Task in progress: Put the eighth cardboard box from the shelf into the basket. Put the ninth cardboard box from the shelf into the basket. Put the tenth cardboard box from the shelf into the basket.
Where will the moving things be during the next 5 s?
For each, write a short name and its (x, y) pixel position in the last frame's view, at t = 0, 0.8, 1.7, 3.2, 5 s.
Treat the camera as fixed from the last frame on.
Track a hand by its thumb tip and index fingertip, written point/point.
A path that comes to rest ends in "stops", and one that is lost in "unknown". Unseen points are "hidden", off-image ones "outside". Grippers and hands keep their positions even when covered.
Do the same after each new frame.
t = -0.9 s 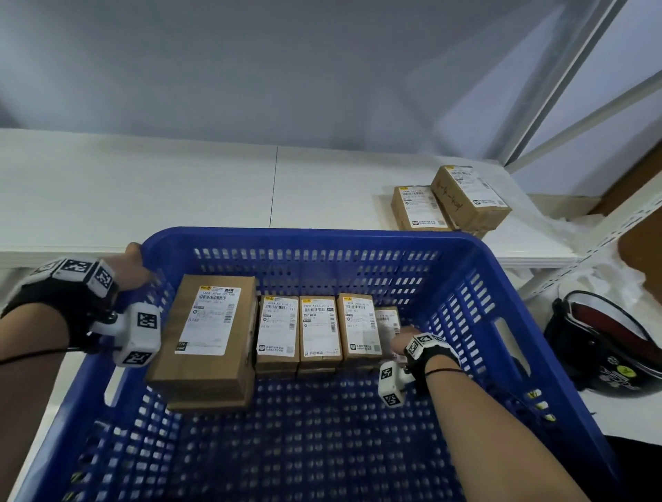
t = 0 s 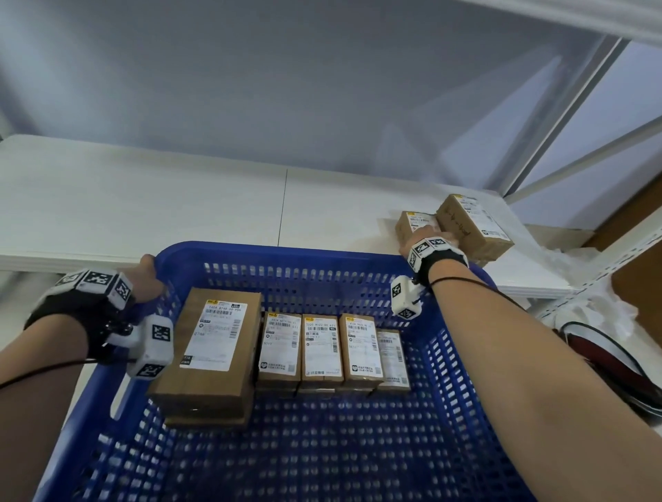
small cardboard box with white label: (416, 227) (401, 200) (414, 324) (399, 351) (399, 351)
small labeled cardboard box with handwriting: (475, 227) (475, 227) (475, 227) (462, 219) (278, 415)
right hand: (407, 252)/(428, 238) (384, 229)/(436, 193) (391, 341)/(442, 330) (453, 229)/(497, 219) (303, 439)/(299, 387)

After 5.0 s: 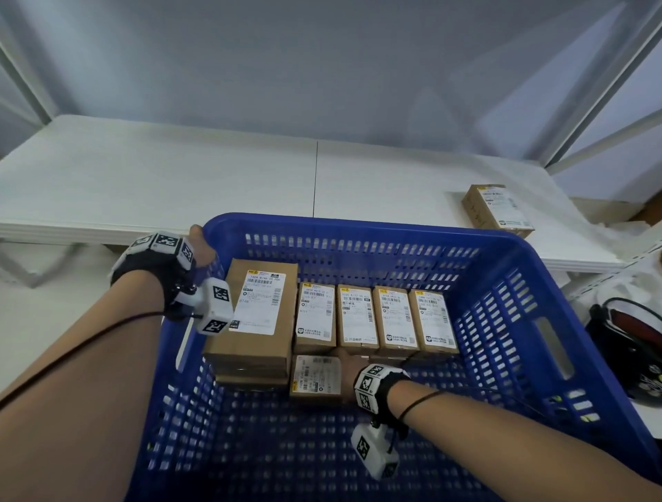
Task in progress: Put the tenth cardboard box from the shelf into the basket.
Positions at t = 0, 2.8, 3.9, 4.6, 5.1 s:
small cardboard box with white label: (498, 210) (488, 188) (327, 367) stops
left hand: (207, 256)/(193, 241) (207, 252)/(191, 242) (211, 242)/(193, 244) (209, 247)/(190, 234) (207, 253)/(193, 242)
right hand: (342, 400)/(336, 354) (462, 204)/(491, 197) (354, 388)/(356, 339) (339, 400)/(357, 377) (342, 399)/(353, 374)

